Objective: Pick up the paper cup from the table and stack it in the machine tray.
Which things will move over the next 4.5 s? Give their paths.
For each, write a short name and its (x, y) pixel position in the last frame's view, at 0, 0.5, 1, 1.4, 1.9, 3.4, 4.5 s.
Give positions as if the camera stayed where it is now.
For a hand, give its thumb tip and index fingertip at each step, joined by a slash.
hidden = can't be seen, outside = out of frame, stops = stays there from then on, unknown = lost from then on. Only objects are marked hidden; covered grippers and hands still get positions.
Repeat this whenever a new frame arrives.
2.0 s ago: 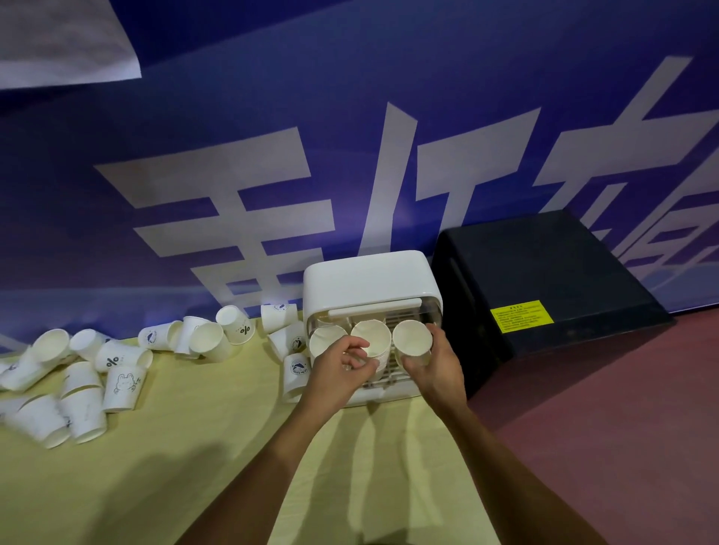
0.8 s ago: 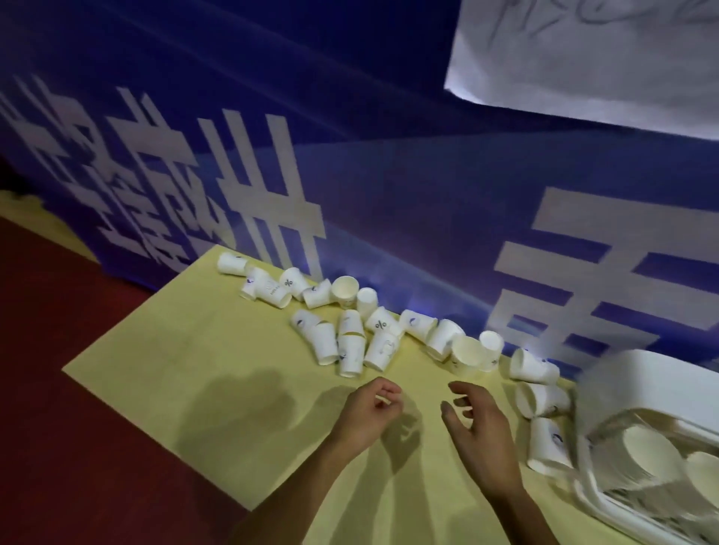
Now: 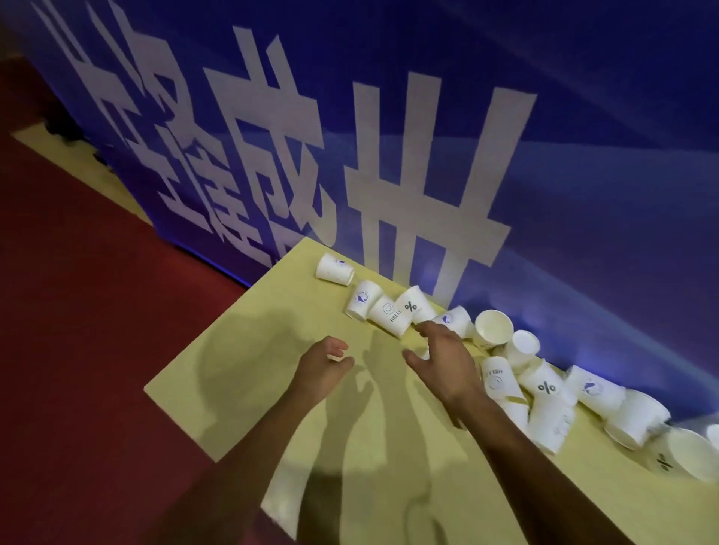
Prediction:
white paper cup with blue logo: (363, 299) (365, 298) (382, 289) (524, 360) outside outside outside
white paper cup with HELLO smiley: (390, 316) (384, 310) (457, 299) (645, 409) outside outside hidden
left hand: (351, 361)/(346, 351) (368, 299)/(350, 286) (385, 293)/(367, 280) (535, 373)/(504, 338) outside outside outside
right hand: (404, 351)/(415, 326) (390, 323)/(397, 303) (443, 314)/(469, 300) (633, 433)/(666, 414) outside outside outside

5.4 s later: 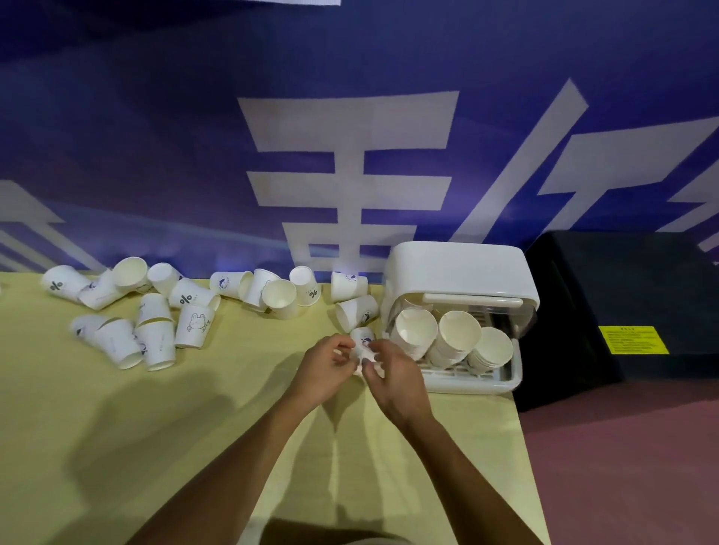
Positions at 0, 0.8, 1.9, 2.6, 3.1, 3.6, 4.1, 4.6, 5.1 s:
white paper cup with round print: (357, 311) (357, 312) (312, 293) (433, 307) (450, 329) (466, 335) (521, 345) (501, 340) (494, 345)
white paper cup with blue logo: (363, 347) (349, 342) (363, 310) (512, 331) (512, 342) (510, 364) (510, 364) hidden hidden
left hand: (356, 361)/(356, 348) (358, 319)/(332, 303) (324, 296)/(301, 277) (446, 309)/(425, 275) (460, 335)/(439, 298) (477, 342)/(458, 304) (466, 350)/(457, 325) (425, 337)/(420, 322) (400, 333)/(400, 315)
right hand: (366, 360)/(368, 344) (345, 337)/(359, 315) (359, 322)/(379, 293) (497, 355)/(520, 336) (493, 358)/(521, 338) (485, 370)/(491, 332) (502, 365)/(528, 336) (487, 359)/(507, 341) (477, 359)/(511, 336)

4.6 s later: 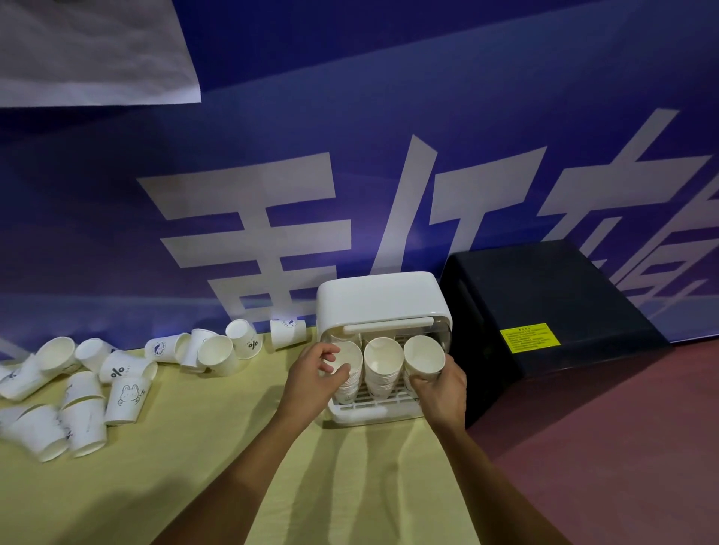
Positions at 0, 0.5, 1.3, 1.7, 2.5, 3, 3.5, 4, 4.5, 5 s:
white paper cup with round print: (424, 358) (420, 364) (414, 342) stops
white paper cup with blue logo: (85, 427) (85, 427) (85, 427) (85, 427) (85, 427) (85, 425) (118, 414) (266, 396) (322, 377) (313, 379)
white paper cup with cartoon animal: (127, 399) (127, 399) (127, 399) (127, 399) (127, 399) (126, 397) (162, 398) (311, 401) (419, 364) (414, 367)
left hand: (347, 367)/(340, 353) (326, 368)/(324, 350) (297, 379)/(299, 360) (277, 398)/(279, 378) (75, 447)/(65, 444) (94, 432)/(78, 433) (113, 429)/(112, 422) (271, 420)/(249, 393) (332, 406)/(313, 369) (323, 404)/(309, 368)
right hand: (412, 379)/(429, 359) (405, 381)/(434, 353) (397, 333)/(428, 332) (399, 372)/(398, 355) (101, 423)/(115, 406) (112, 407)/(160, 388) (153, 412)/(186, 387) (314, 423)/(330, 382) (408, 390)/(430, 345) (410, 387)/(425, 361)

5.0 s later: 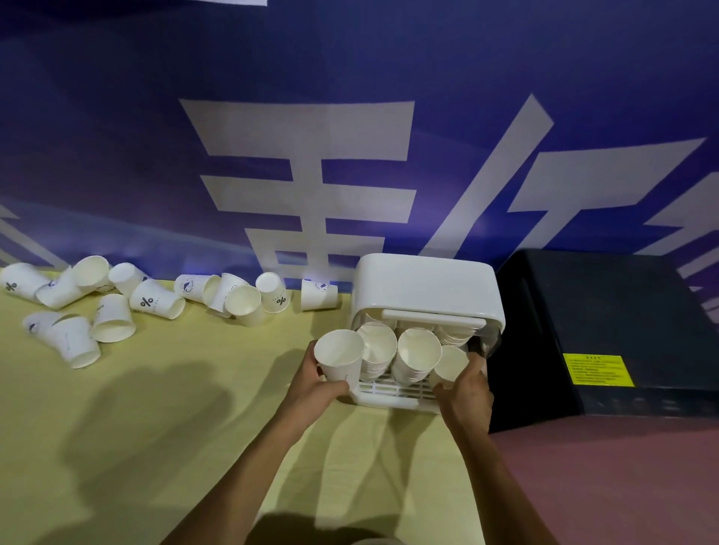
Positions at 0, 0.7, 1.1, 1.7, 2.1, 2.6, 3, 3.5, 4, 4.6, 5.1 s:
white paper cup with blue logo: (340, 358) (370, 360) (392, 368) (480, 364) (462, 364) (447, 374) stops
white paper cup with cartoon animal: (449, 366) (454, 377) (458, 387) (458, 387) hidden hidden hidden hidden hidden hidden hidden
left hand: (348, 390)/(338, 346) (376, 397)/(360, 352) (392, 402)/(374, 356) (376, 384)/(362, 358) (367, 378)/(355, 358) (347, 380)/(338, 362) (273, 387)/(265, 371) (99, 423)/(86, 412) outside outside outside
right hand: (440, 386)/(463, 362) (411, 370)/(420, 352) (383, 378)/(407, 340) (469, 372)/(498, 348) (444, 370)/(472, 346) (438, 381)/(468, 352) (339, 390)/(346, 372) (137, 396)/(138, 373) outside outside outside/(15, 261)

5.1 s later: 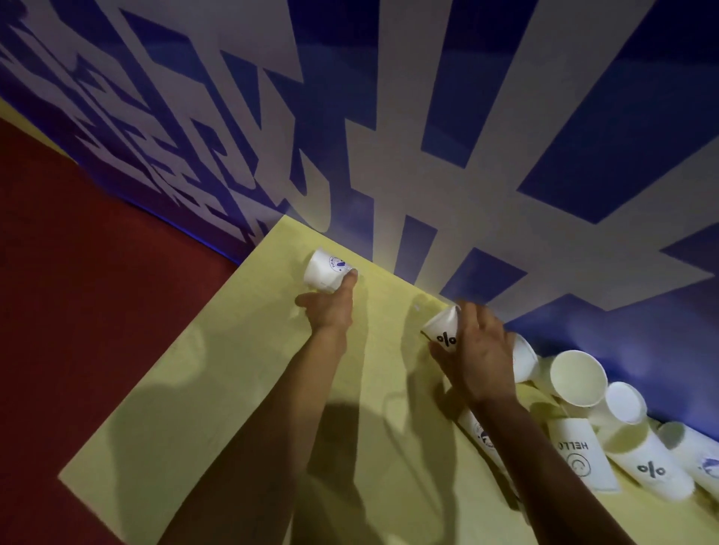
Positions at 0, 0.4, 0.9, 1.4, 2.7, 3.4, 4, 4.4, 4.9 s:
white paper cup with blue logo: (328, 272) (330, 275) (402, 350) outside outside outside outside outside outside
white paper cup with percent sign: (445, 330) (445, 331) (494, 369) outside hidden hidden outside outside hidden
left hand: (354, 271)/(317, 292) (348, 269)/(312, 291) (422, 366)/(386, 356) outside unknown
right hand: (431, 341)/(457, 303) (435, 342)/(459, 306) (481, 389)/(519, 348) outside unknown

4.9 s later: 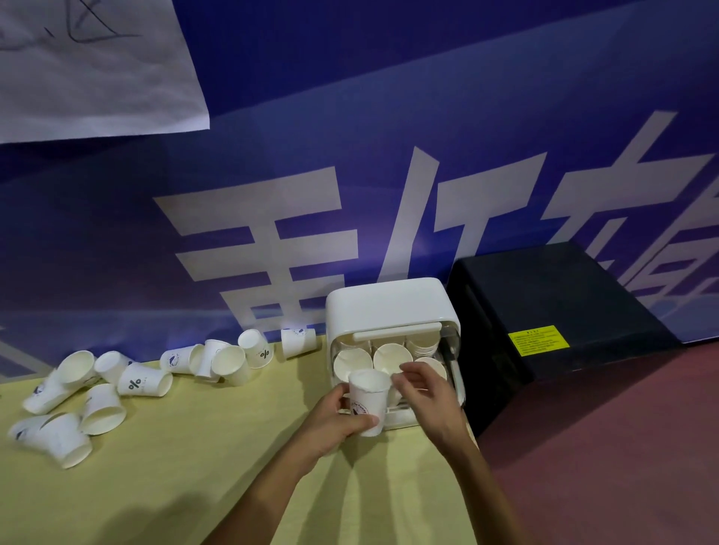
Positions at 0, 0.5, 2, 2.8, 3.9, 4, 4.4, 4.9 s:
white paper cup with blue logo: (370, 400) (398, 391) (424, 378) (424, 378) (424, 378) (424, 378) (424, 378) hidden
white paper cup with blue logo: (65, 439) (65, 439) (65, 439) (61, 439) (159, 404) (186, 402) (289, 394) (334, 361)
white paper cup with HELLO smiley: (102, 409) (102, 409) (102, 409) (102, 409) (200, 397) (226, 400) (340, 387) (394, 349)
left hand: (376, 421)/(367, 391) (391, 424)/(380, 392) (243, 433)/(239, 421) (59, 447)/(39, 464) (157, 411)/(148, 414) (185, 409)/(172, 411) (297, 403)/(279, 401) (340, 372)/(320, 360)
right hand: (393, 379)/(398, 369) (392, 388)/(406, 364) (267, 431)/(274, 411) (81, 425)/(120, 400) (187, 414)/(211, 402) (216, 416)/(240, 402) (339, 403)/(353, 385) (397, 354)/(417, 337)

